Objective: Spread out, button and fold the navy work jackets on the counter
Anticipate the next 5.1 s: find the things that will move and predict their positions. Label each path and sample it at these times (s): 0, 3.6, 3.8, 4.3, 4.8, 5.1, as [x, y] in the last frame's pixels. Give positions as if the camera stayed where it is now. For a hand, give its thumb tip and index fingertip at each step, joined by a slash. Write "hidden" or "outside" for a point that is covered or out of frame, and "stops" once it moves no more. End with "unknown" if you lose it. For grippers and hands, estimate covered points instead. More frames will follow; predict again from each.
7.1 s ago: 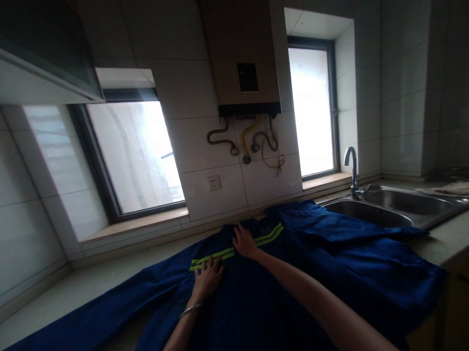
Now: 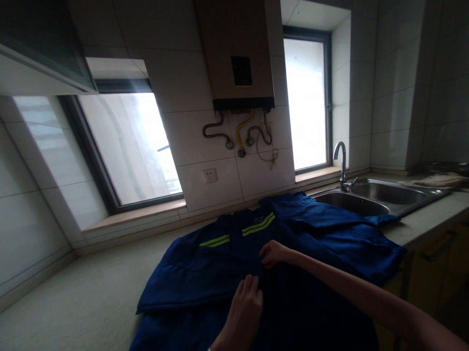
navy work jacket with yellow stripes: [244, 280] hidden hidden [242, 286] [242, 288] [242, 290]

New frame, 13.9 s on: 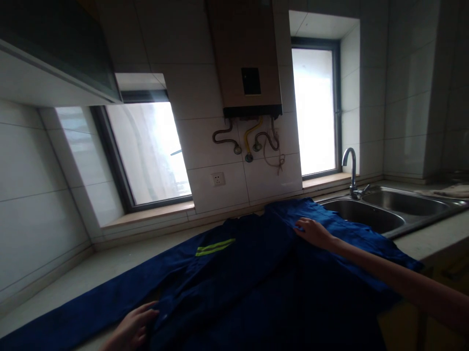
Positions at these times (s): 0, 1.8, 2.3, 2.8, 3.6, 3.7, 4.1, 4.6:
navy work jacket with yellow stripes: [246, 283] [243, 285] [243, 287] [244, 289] [242, 291] [241, 292] [243, 293] [246, 293]
right hand: [296, 231]/[297, 232] [279, 230]/[275, 221] [328, 242]/[320, 234] [305, 231]/[296, 224] unknown

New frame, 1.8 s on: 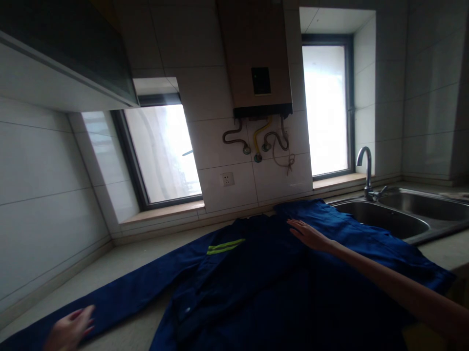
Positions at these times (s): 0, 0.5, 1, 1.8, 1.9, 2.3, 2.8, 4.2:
navy work jacket with yellow stripes: [255, 285] [255, 287] [256, 289] [255, 291] [255, 292] [257, 293] [259, 293] [264, 297]
right hand: [291, 231]/[286, 221] [345, 245]/[335, 237] [321, 232]/[310, 226] unknown

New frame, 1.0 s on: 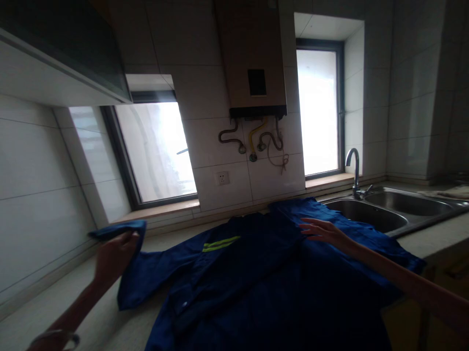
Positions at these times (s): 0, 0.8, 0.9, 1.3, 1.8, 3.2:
navy work jacket with yellow stripes: [251, 282] [250, 283] [250, 283] [252, 284] [254, 285] [259, 288]

